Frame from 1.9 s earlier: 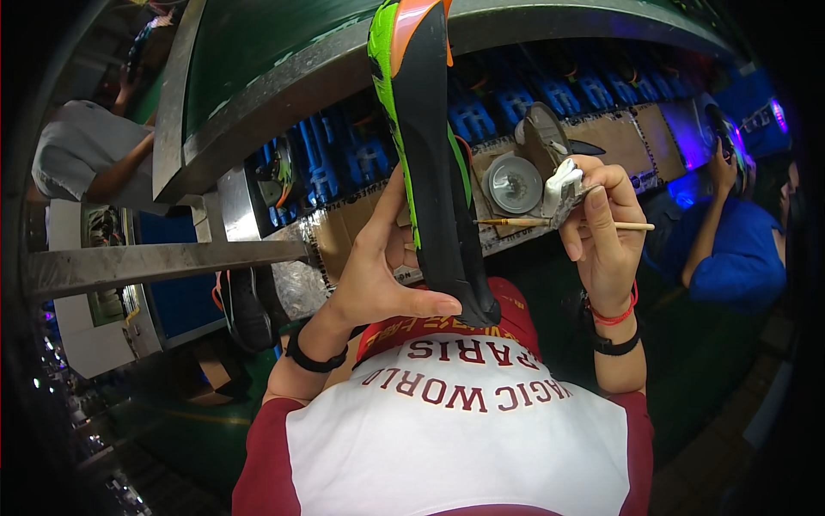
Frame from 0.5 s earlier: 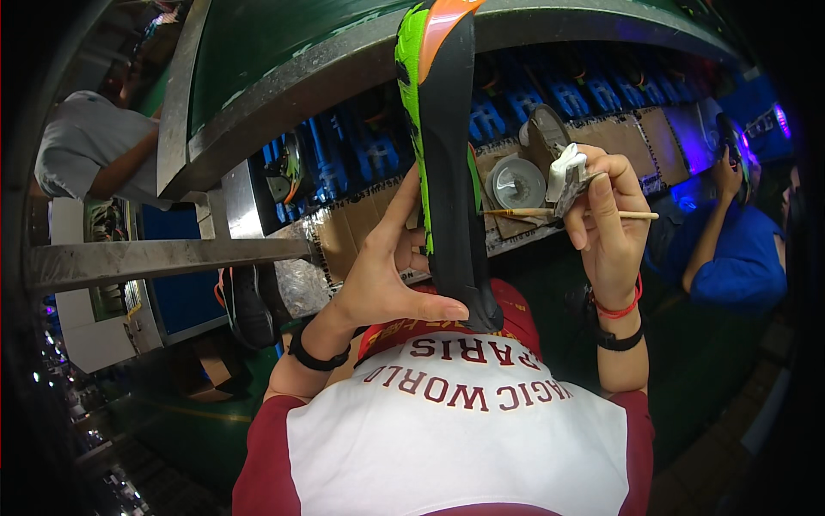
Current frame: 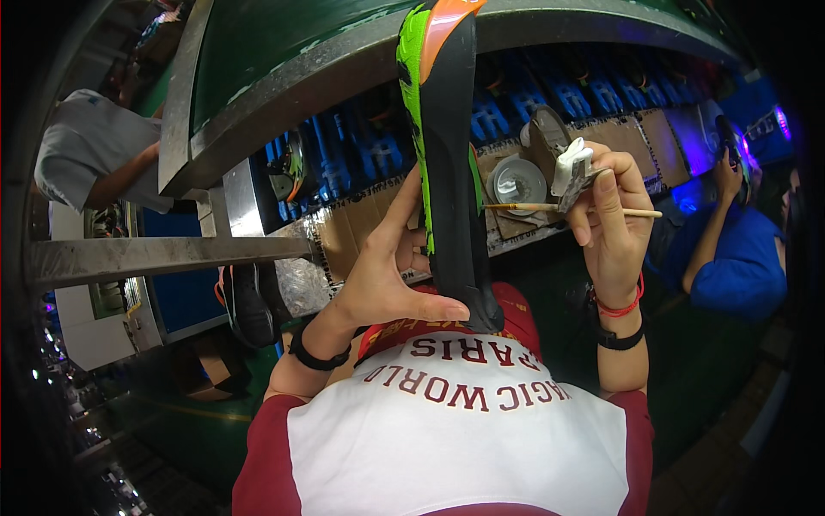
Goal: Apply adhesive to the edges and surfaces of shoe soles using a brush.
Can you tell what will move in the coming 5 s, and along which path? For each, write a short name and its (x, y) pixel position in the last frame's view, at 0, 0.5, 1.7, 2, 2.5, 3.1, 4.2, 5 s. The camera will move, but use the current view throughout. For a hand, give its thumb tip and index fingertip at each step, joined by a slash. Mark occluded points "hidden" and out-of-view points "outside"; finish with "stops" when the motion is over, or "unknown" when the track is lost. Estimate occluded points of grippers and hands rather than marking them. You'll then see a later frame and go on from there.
black shoe sole with orange and green trim: (450, 165) (445, 167) (412, 174) (415, 174) (418, 176) (592, 146) hidden hidden
thin wooden brush: (572, 209) (568, 222) (587, 286) (584, 281) (584, 278) (674, 275) (543, 248) (535, 244)
metal clip with white pad: (574, 174) (569, 188) (590, 263) (585, 258) (584, 254) (680, 244) (517, 225) (501, 228)
stack of black shoe soles: (253, 303) (253, 303) (253, 303) (253, 303) (253, 303) (253, 303) (252, 303) (268, 309)
left hand: (463, 310)/(424, 162) (462, 312)/(419, 160) (447, 351)/(421, 193) (450, 349)/(429, 196) (451, 352)/(426, 195) (579, 236)/(571, 156) (246, 338)/(256, 352) (281, 336)/(268, 328)
right hand: (608, 171)/(592, 169) (602, 184)/(589, 183) (620, 245)/(607, 247) (613, 241)/(603, 245) (612, 238)/(602, 242) (698, 258)/(690, 250) (529, 221)/(529, 222) (512, 219)/(514, 221)

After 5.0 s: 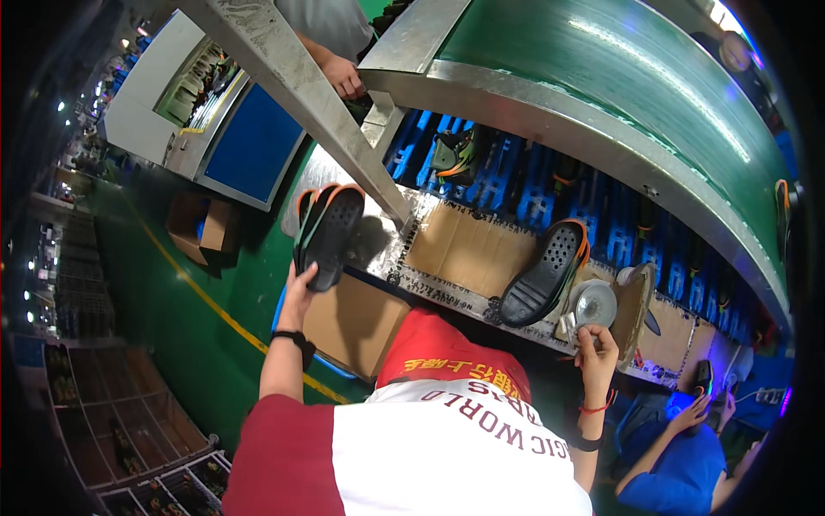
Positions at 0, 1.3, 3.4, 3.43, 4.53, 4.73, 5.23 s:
thin wooden brush: (583, 359) hidden hidden hidden (615, 373) (617, 375) (627, 372)
metal clip with white pad: (570, 329) (583, 325) hidden hidden (597, 333) (599, 328) (613, 318)
stack of black shoe soles: (327, 236) (443, 227) (522, 245) stops
black shoe sole with orange and green trim: hidden hidden (609, 271) (610, 272) (613, 256) (608, 247) (606, 253)
left hand: (317, 266)/(308, 249) (441, 216)/(437, 208) (523, 357)/(573, 292) (522, 357)/(572, 291) (553, 357)/(616, 239) (551, 353)/(612, 233) (551, 357)/(605, 232)
right hand: (583, 329)/(581, 331) (593, 330)/(596, 332) (606, 352)/(613, 339) (606, 352)/(613, 339) (607, 346)/(615, 336) (612, 342)/(621, 335) (623, 332)/(634, 328)

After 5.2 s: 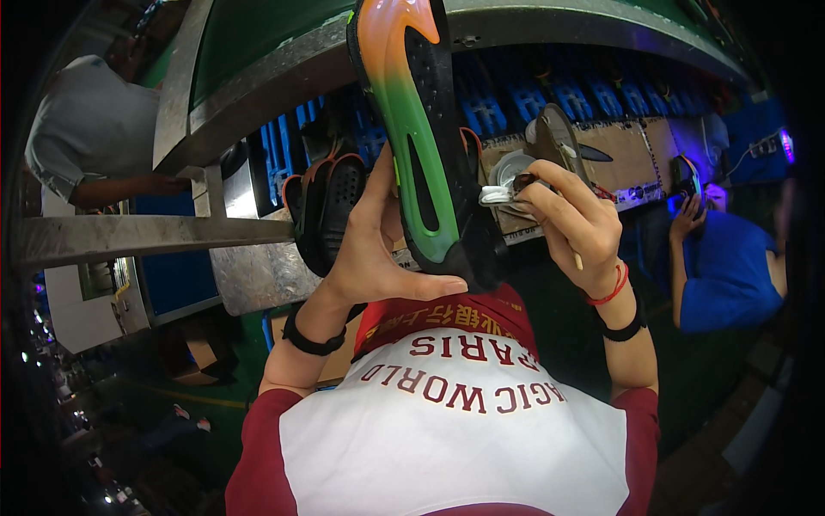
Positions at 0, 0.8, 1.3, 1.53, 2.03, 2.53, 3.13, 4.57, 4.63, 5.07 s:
thin wooden brush: (565, 240) (570, 234) (548, 203) (542, 194) (533, 187) (567, 197) (561, 238) (557, 246) stops
metal clip with white pad: (503, 196) (505, 189) (522, 186) (528, 176) (521, 174) (556, 164) (559, 198) (557, 206) stops
black shoe sole with orange and green trim: (425, 144) (421, 156) (386, 150) (370, 167) (354, 194) (389, 265) (420, 307) (418, 319) (418, 319) (420, 312)
left hand: (456, 284)/(406, 127) (458, 293)/(407, 137) (444, 279)/(400, 157) (431, 276)/(394, 182) (430, 283)/(414, 224) (404, 214)/(397, 174) (442, 240)/(424, 188) (439, 241)/(421, 202) (442, 239)/(422, 204) (451, 238)/(420, 203)
right hand: (529, 201)/(534, 190) (533, 197)/(538, 187) (549, 193)/(546, 186) (541, 175)/(538, 176) (532, 177)/(531, 179) (574, 175)/(569, 170) (594, 197)/(578, 196) (594, 204)/(578, 205) stops

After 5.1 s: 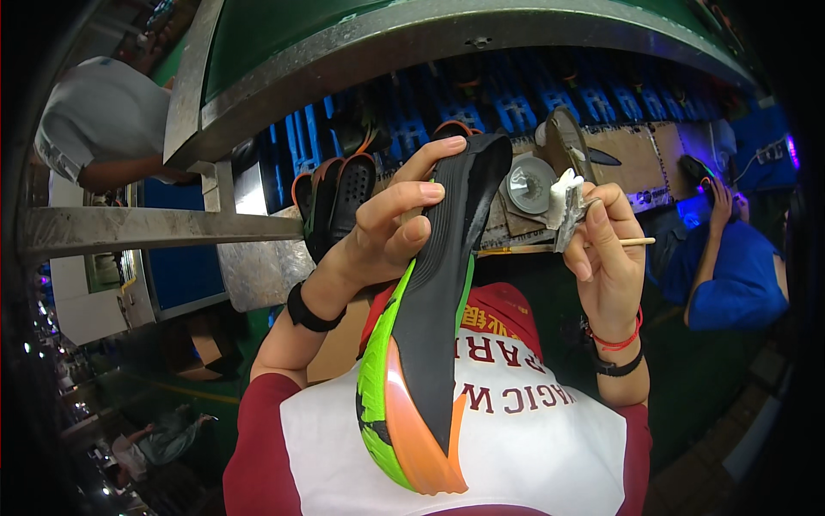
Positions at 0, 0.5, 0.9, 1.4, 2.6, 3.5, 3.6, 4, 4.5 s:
thin wooden brush: (565, 246) (569, 248) (569, 244) (655, 229) hidden hidden hidden (569, 256) (558, 278)
metal clip with white pad: (567, 206) (573, 206) (577, 201) (666, 197) (538, 196) (528, 192) (532, 193) (524, 222) (519, 231)
black shoe sole with orange and green trim: (428, 310) (433, 309) (432, 311) (476, 171) hidden hidden hidden hidden hidden
black shoe sole with orange and green trim: (452, 130) (452, 130) (452, 130) hidden (455, 191) (450, 187) (440, 179) (399, 175) (397, 215)
left hand: (460, 237)/(430, 200) (464, 235)/(438, 199) (461, 242)/(441, 207) (497, 228)/(500, 157) (434, 231)/(419, 213) (427, 223)/(442, 200) (446, 245)/(439, 187) (453, 273)/(455, 206) (419, 269)/(426, 226)
right hand: (600, 205)/(585, 207) (605, 207)/(592, 208) (608, 203)/(591, 203) (688, 214)/(677, 204) (532, 214)/(536, 212) (533, 197)/(537, 196) (535, 199)/(539, 197) (543, 230)/(547, 219) (542, 247)/(543, 233)

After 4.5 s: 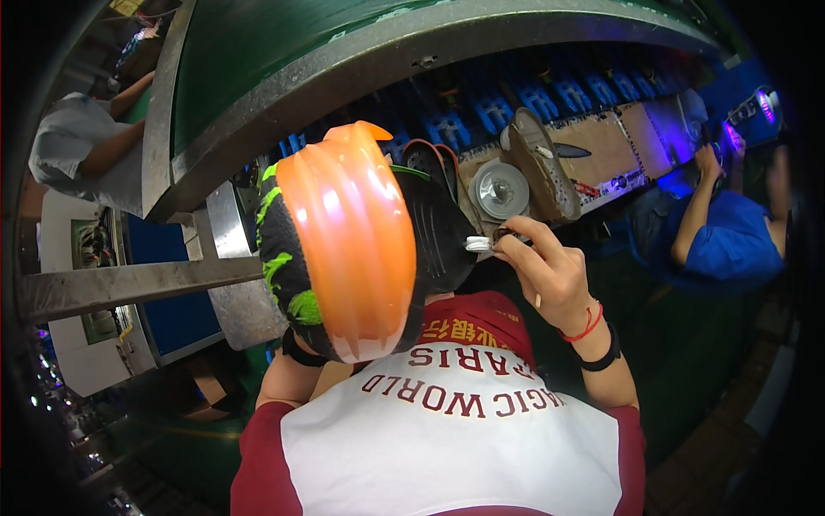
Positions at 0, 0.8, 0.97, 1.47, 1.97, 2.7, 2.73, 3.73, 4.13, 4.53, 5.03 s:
thin wooden brush: (531, 284) (535, 256) (539, 251) hidden hidden (521, 200) (521, 200) (562, 244) stops
metal clip with white pad: (486, 244) (489, 230) (486, 239) (481, 255) (477, 261) (500, 189) (499, 189) (564, 210) (555, 210) stops
black shoe sole with orange and green trim: (367, 245) (384, 328) (393, 330) (397, 332) (406, 328) (343, 203) (345, 203) (442, 187) stops
left hand: (396, 293)/(398, 250) (412, 210)/(408, 181) (429, 216)/(407, 182) (442, 225)/(401, 185) (434, 224)/(400, 185) (418, 271)/(386, 214) (419, 272)/(388, 213) (453, 298)/(418, 174) (454, 300)/(419, 177) (452, 298)/(414, 176) (455, 307)/(419, 180)
right hand: (512, 256)/(510, 243) (514, 236)/(513, 225) (509, 238)/(510, 228) (508, 247)/(507, 238) (506, 249)/(503, 239) (511, 188)/(510, 191) (511, 188)/(510, 191) (596, 213)/(585, 211) (589, 210)/(576, 209) stops

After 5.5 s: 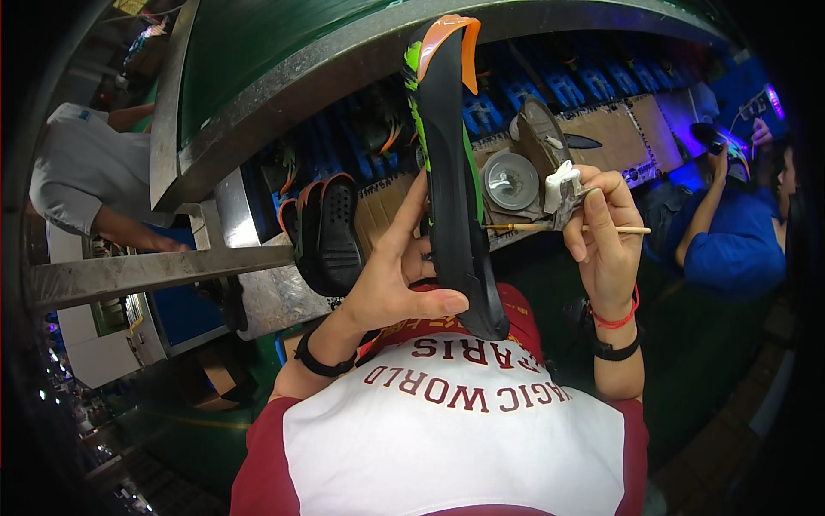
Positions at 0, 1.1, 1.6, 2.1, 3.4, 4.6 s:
thin wooden brush: (565, 228) (567, 232) (577, 234) (689, 283) (517, 190) (560, 223)
metal clip with white pad: (562, 193) (562, 198) (576, 200) (707, 262) (504, 185) (505, 204)
black shoe sole with orange and green trim: (454, 183) (454, 183) (456, 171) (671, 69) hidden hidden
black shoe sole with orange and green trim: hidden hidden hidden hidden (340, 233) (351, 186)
left hand: (463, 302)/(431, 173) (464, 298)/(431, 172) (469, 285)/(433, 158) (660, 76)/(670, 78) (318, 243)/(310, 238) (412, 283)/(347, 186)
right hand: (597, 193)/(584, 192) (597, 195)/(586, 197) (607, 196)/(598, 197) (720, 277)/(712, 265) (510, 189)/(516, 186) (533, 207)/(533, 198)

